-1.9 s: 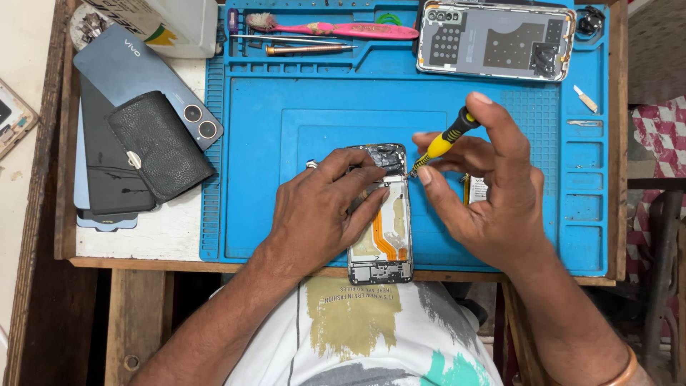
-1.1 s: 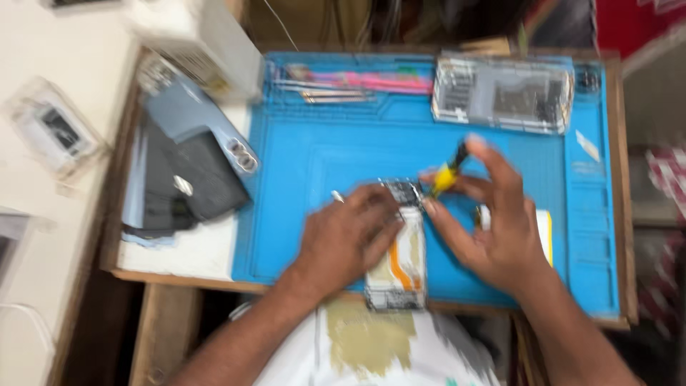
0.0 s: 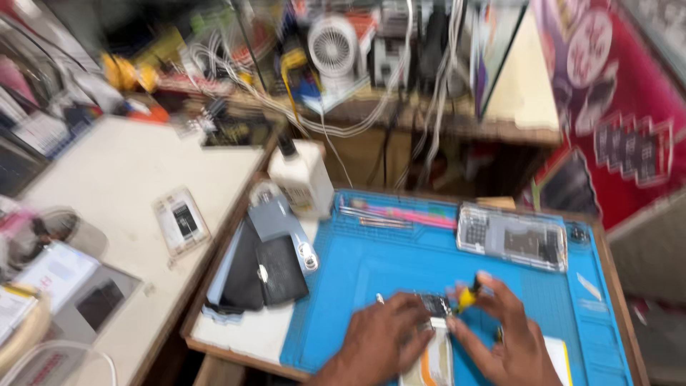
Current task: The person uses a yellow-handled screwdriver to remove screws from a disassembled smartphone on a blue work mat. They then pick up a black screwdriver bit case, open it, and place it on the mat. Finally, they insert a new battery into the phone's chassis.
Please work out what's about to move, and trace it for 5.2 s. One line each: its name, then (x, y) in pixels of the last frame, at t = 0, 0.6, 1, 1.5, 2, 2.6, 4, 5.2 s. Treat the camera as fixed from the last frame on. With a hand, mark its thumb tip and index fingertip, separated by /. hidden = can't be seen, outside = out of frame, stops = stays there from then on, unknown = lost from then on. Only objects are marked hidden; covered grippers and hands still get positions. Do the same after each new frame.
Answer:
yellow and black screwdriver: (466, 298) (461, 328) (462, 328) (462, 333) (457, 335) (461, 335) (494, 319) (470, 324)
opened smartphone chassis with orange flex cable: (428, 348) (416, 379) (418, 381) (418, 379) (416, 378) stops
left hand: (432, 336)/(429, 316) (404, 347)/(417, 330) (394, 344)/(416, 320) (394, 343)/(416, 318) (388, 339)/(411, 314) (381, 340)/(408, 306) (377, 340)/(404, 308) (384, 341)/(403, 312)
right hand: (457, 325)/(485, 274) (448, 351)/(478, 312) (452, 353)/(478, 312) (446, 349)/(479, 314) (449, 356)/(472, 323) (446, 349)/(475, 323) (467, 334)/(523, 303) (451, 338)/(495, 309)

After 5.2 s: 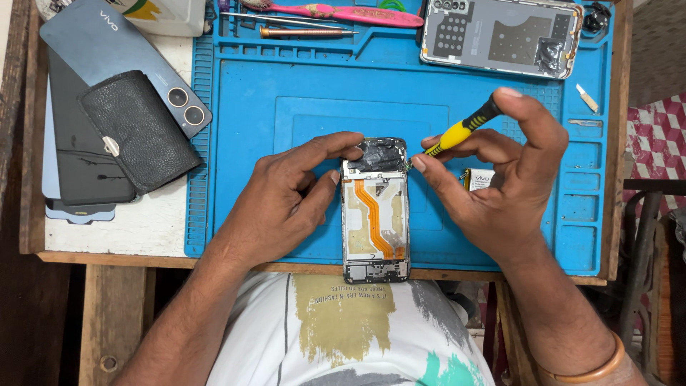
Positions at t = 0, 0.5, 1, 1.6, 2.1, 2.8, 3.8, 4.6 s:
yellow and black screwdriver: (456, 134) (496, 124) (536, 113) (542, 110) (537, 111) (536, 113) (519, 116) (449, 137)
opened smartphone chassis with orange flex cable: (375, 210) (376, 210) (381, 213) (386, 220) (383, 220) (385, 222) (390, 223) (399, 226)
left hand: (334, 178)/(357, 136) (349, 181)/(350, 132) (367, 181)/(363, 168) (361, 199)/(363, 183) (361, 199)/(362, 183) (373, 210)/(362, 190) (373, 200)/(374, 197) (367, 187)/(383, 201)
right hand: (424, 158)/(505, 101) (457, 149)/(563, 98) (498, 142)/(612, 96) (501, 134)/(633, 81) (498, 136)/(614, 87) (497, 137)/(615, 87) (475, 141)/(480, 125) (453, 157)/(434, 170)

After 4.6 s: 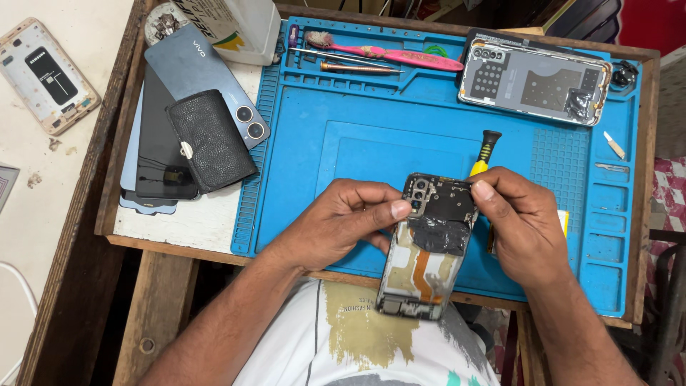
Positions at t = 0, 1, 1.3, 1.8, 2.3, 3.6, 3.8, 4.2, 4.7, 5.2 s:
yellow and black screwdriver: (479, 169) (488, 173) (490, 177) (480, 174) (473, 184) (477, 194) (478, 196) (464, 189) (471, 192) (474, 196)
opened smartphone chassis with orange flex cable: (428, 246) (429, 253) (429, 257) (437, 264) (438, 277) (436, 288) (437, 291) (436, 286) (434, 289) (435, 293)
left hand: (402, 206)/(414, 221) (398, 208)/(418, 219) (397, 212)/(418, 220) (406, 215)/(426, 170) (404, 230)/(424, 194) (407, 234)/(425, 215) (413, 244)/(428, 221) (415, 223)/(430, 202) (409, 211)/(429, 200) (406, 216)/(429, 203)
right hand: (482, 187)/(463, 198) (489, 194)/(473, 205) (490, 204)/(472, 209) (490, 184)/(468, 207) (493, 193)/(462, 214) (497, 214)/(466, 222) (496, 217)/(464, 227) (478, 194)/(463, 223) (492, 204)/(468, 228) (495, 209)/(467, 227)

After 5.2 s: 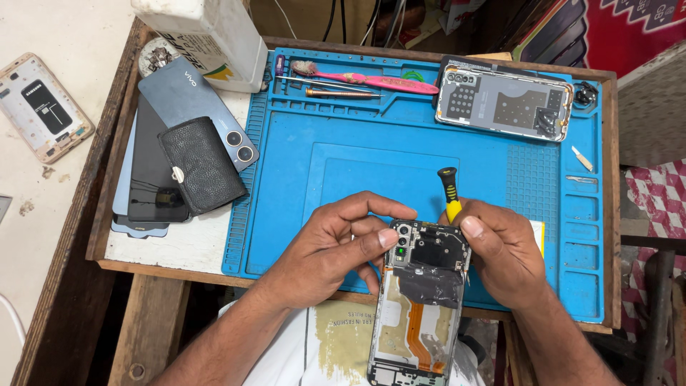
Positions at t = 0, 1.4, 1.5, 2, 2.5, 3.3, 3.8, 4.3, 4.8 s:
yellow and black screwdriver: (454, 211) (463, 211) (464, 212) (465, 209) (460, 183) (379, 175) (523, 190) (531, 187) (512, 185)
opened smartphone chassis with orange flex cable: (420, 306) (421, 304) (421, 305) (421, 304) (240, 214) (268, 274) (350, 262) (376, 235) (386, 232)
left hand: (388, 232)/(411, 219) (393, 242)/(418, 219) (392, 246)/(418, 220) (398, 267)/(422, 226) (207, 174)/(228, 159) (282, 237)/(298, 210) (374, 231)/(390, 209) (402, 214)/(407, 197) (428, 226)/(424, 198)
right hand: (473, 223)/(450, 241) (481, 227)/(460, 243) (482, 227)/(461, 244) (480, 224)/(459, 240) (450, 198)/(490, 147) (372, 190)/(404, 128) (501, 208)/(609, 167) (507, 199)/(621, 166) (488, 196)/(589, 141)

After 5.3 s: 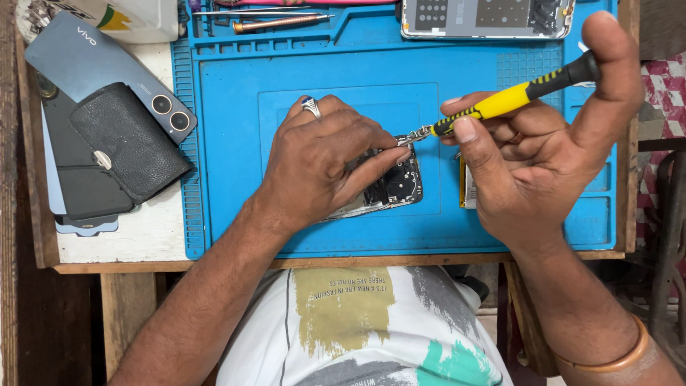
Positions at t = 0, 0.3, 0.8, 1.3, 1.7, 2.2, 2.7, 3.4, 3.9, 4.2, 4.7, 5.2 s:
yellow and black screwdriver: (499, 104) (500, 102) (505, 99) (525, 90) (522, 104) (524, 119) (519, 119) (490, 96) (491, 96) (484, 96) stops
left hand: (406, 161)/(387, 153) (407, 164)/(384, 158) (401, 163)/(386, 154) (376, 143)/(376, 129) (376, 154)/(381, 137) (375, 152)/(380, 134) (379, 156)/(394, 139) (379, 131)/(387, 121) (383, 134)/(382, 122) (388, 138)/(387, 128) stops
right hand: (474, 121)/(588, 40) (472, 116)/(595, 37) (470, 114)/(600, 32) (488, 106)/(622, 26) (486, 118)/(617, 57) (482, 140)/(604, 80) (478, 134)/(607, 80) (477, 98)/(565, 44) (474, 98)/(564, 44) (467, 100)/(555, 40) (470, 102)/(557, 38) (469, 103)/(551, 40)

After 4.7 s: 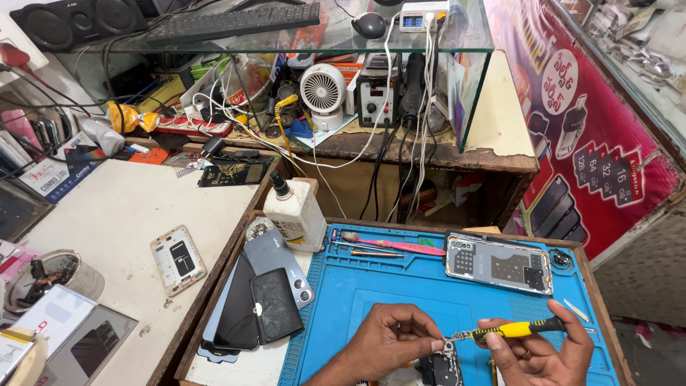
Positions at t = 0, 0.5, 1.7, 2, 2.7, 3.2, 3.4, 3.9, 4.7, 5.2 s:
yellow and black screwdriver: (510, 330) (507, 330) (508, 330) (518, 328) (514, 332) (518, 341) (514, 341) (526, 341) (548, 334) (538, 334)
opened smartphone chassis with orange flex cable: (416, 371) (416, 371) (416, 371) (416, 371) (411, 370) (411, 373) (413, 372) (402, 367) outside outside
left hand: (435, 345)/(436, 336) (436, 347)/(436, 339) (435, 347)/(435, 339) (425, 333)/(425, 327) outside/(427, 345) outside/(421, 350) outside/(425, 350) (422, 365)/(411, 330) (419, 377)/(417, 360) outside/(424, 366)
right hand: (498, 332)/(549, 301) (498, 333)/(546, 302) (495, 339)/(550, 301) (501, 337)/(557, 296) (499, 342)/(550, 306) (504, 354)/(554, 312) (500, 352)/(546, 313) (510, 353)/(562, 313) (531, 345)/(590, 300) (518, 344)/(578, 302)

